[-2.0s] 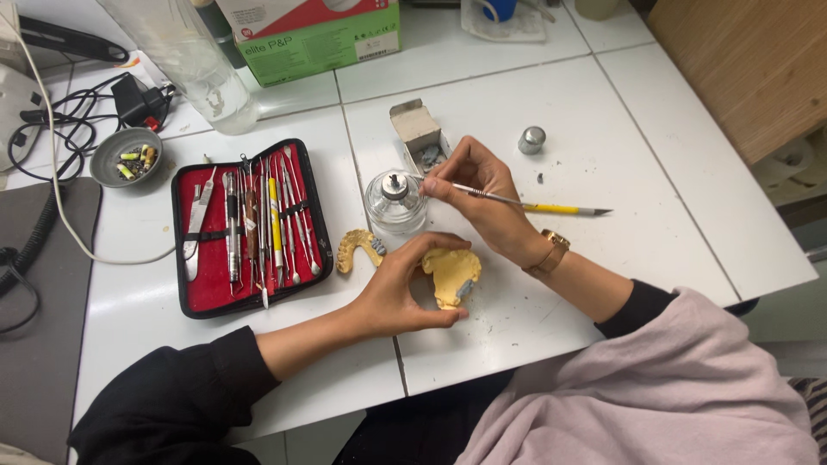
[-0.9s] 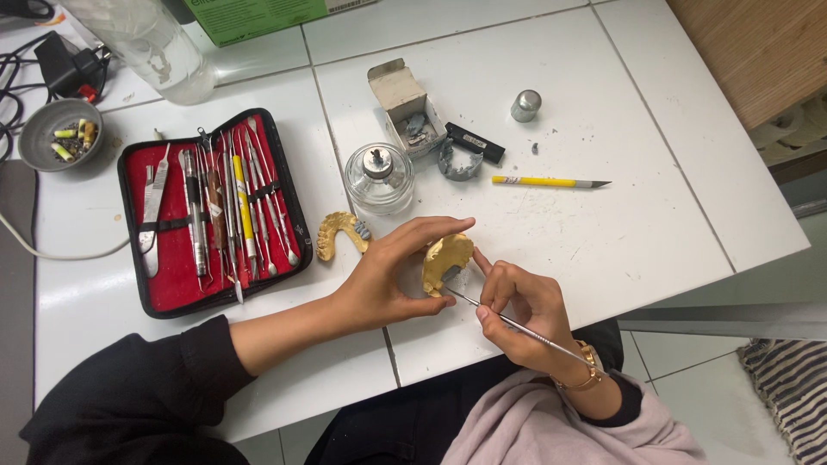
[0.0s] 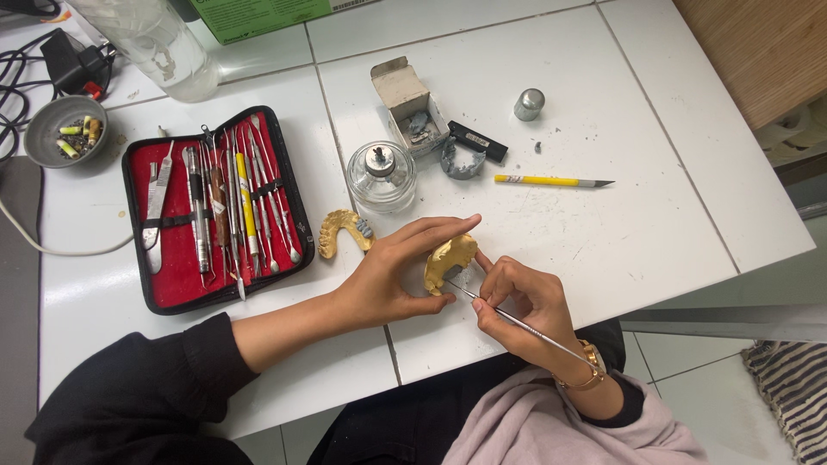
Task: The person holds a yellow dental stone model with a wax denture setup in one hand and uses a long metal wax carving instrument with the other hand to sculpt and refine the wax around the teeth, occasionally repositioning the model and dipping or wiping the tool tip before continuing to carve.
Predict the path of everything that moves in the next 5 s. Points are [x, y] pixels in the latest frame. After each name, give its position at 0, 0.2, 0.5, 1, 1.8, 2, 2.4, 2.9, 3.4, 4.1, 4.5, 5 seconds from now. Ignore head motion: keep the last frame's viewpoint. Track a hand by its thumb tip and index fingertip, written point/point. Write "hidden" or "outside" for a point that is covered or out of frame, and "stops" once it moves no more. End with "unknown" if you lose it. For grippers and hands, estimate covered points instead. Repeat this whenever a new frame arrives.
long metal wax carver: [522, 324] [522, 325] [522, 324] [522, 321] [524, 320] [523, 319] [522, 318] [522, 319] [516, 317] [609, 269] [592, 263] [594, 257]
left hand: [448, 304]/[475, 219] [448, 304]/[476, 221] [447, 303]/[477, 224] [448, 303]/[476, 228] [450, 306]/[478, 232] [449, 305]/[480, 233] [448, 307]/[482, 233] [448, 307]/[484, 236] [446, 305]/[482, 234] [444, 297]/[457, 223] stops
right hand: [477, 306]/[495, 311] [476, 306]/[494, 312] [477, 305]/[494, 312] [480, 302]/[499, 309] [481, 299]/[502, 306] [480, 299]/[498, 306] [479, 298]/[499, 305] [480, 298]/[498, 304] [478, 296]/[493, 303] [591, 249]/[598, 249] [576, 246]/[584, 240] [588, 248]/[595, 251]

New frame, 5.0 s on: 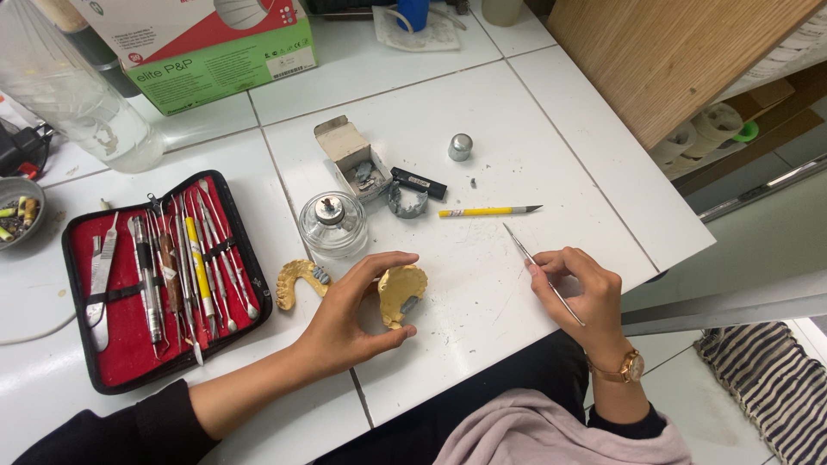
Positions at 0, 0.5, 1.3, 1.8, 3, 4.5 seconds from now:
long metal wax carver: [544, 275] [507, 289] [523, 268] [476, 304] [494, 298] [411, 212]
right hand: [537, 267]/[544, 269] [499, 284]/[504, 288] [515, 267]/[519, 265] [466, 299]/[467, 299] [498, 295]/[501, 295] [407, 208]/[413, 206]

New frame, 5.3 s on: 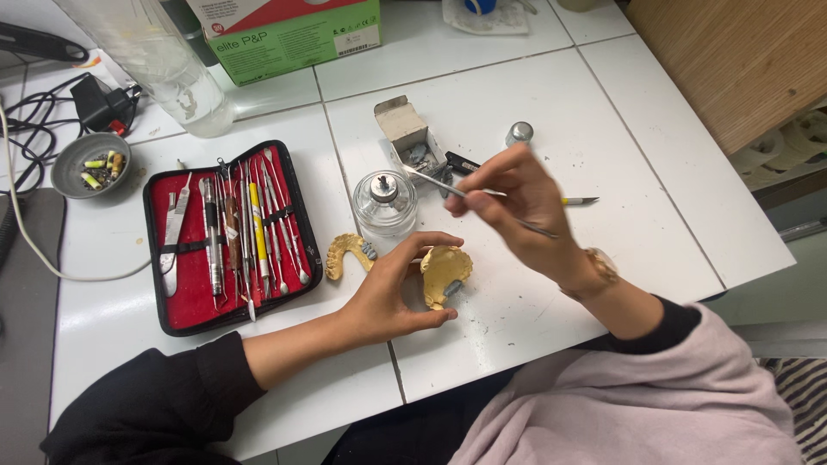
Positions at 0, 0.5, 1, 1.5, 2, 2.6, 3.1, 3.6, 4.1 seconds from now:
yellow dental stone model with full palate: [445, 274] [446, 280] [447, 289] stops
long metal wax carver: [479, 203] [546, 300] [536, 307] [529, 310] [525, 311] stops
left hand: [453, 316]/[455, 243] [454, 324]/[463, 247] [449, 332]/[475, 249] stops
right hand: [480, 202]/[478, 192] [538, 301]/[533, 295] [526, 311]/[512, 306] [512, 314]/[503, 310] [508, 316]/[501, 311] [507, 320]/[499, 314] stops

